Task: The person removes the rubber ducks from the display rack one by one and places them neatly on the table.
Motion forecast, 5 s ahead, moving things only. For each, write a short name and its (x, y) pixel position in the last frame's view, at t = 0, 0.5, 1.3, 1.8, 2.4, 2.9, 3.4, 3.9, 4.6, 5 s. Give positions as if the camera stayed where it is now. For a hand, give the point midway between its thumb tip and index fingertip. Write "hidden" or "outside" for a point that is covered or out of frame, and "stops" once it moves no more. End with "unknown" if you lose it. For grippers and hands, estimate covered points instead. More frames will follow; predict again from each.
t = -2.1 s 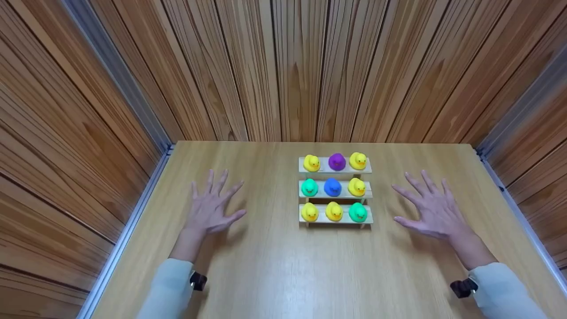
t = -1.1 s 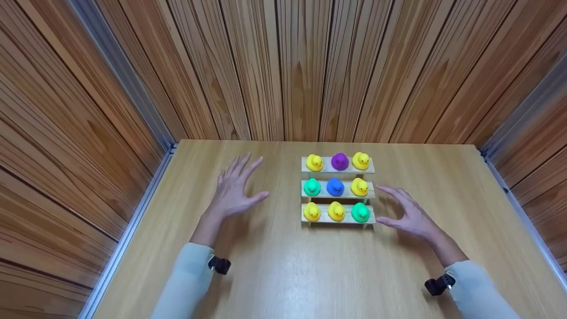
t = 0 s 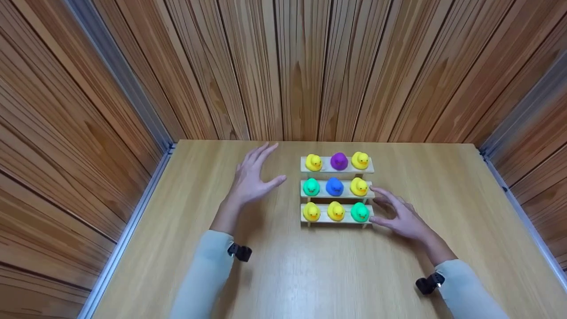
yellow rubber duck: (314, 163) (314, 163) (314, 163) (314, 162) (313, 163) (312, 161) (300, 158) (283, 159) (274, 174) (270, 183)
left hand: (286, 161) (300, 152) (319, 156) (324, 161) (324, 162) (322, 159) (310, 156) (292, 157) (281, 173) (277, 182)

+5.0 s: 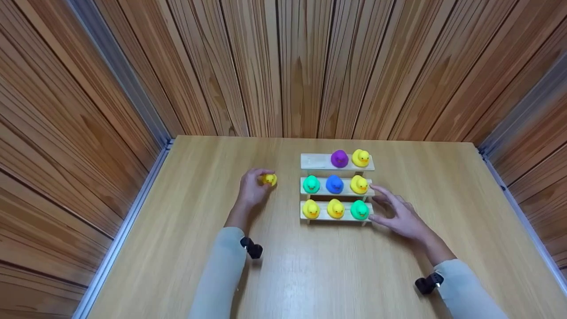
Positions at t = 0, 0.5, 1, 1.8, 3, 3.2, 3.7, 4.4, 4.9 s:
left hand: (276, 179) (274, 184) (273, 185) (279, 176) (321, 155) (329, 154) (342, 153) (347, 158) (346, 160)

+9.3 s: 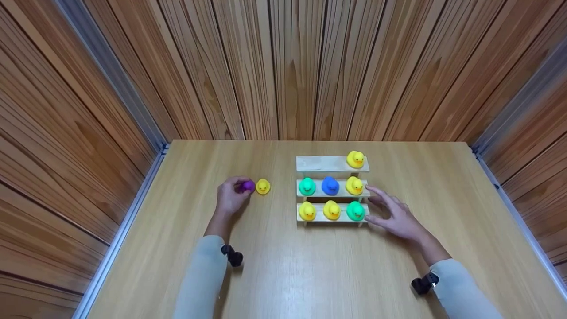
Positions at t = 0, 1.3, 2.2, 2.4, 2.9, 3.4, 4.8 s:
left hand: (254, 186) (253, 180) (276, 165) (285, 162) (310, 157) (336, 153) (366, 161)

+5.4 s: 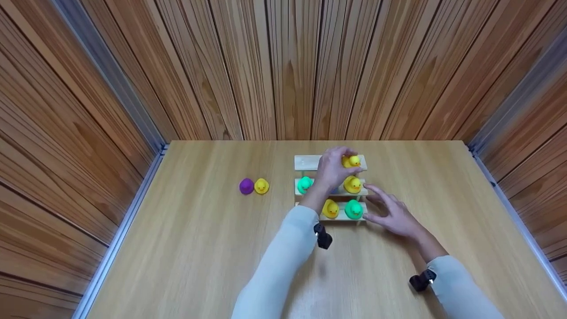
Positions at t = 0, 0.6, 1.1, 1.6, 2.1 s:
yellow rubber duck: (352, 161) (349, 162) (347, 159) (338, 156) (320, 153)
left hand: (363, 161) (359, 161) (357, 157) (349, 155) (331, 152)

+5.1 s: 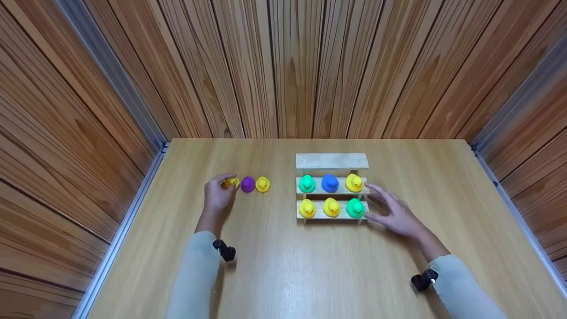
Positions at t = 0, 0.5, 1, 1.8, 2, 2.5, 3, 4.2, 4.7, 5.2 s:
left hand: (239, 181) (239, 183) (240, 183) (254, 178) (260, 178) (280, 181) (298, 181) (316, 185) (316, 185) (306, 186)

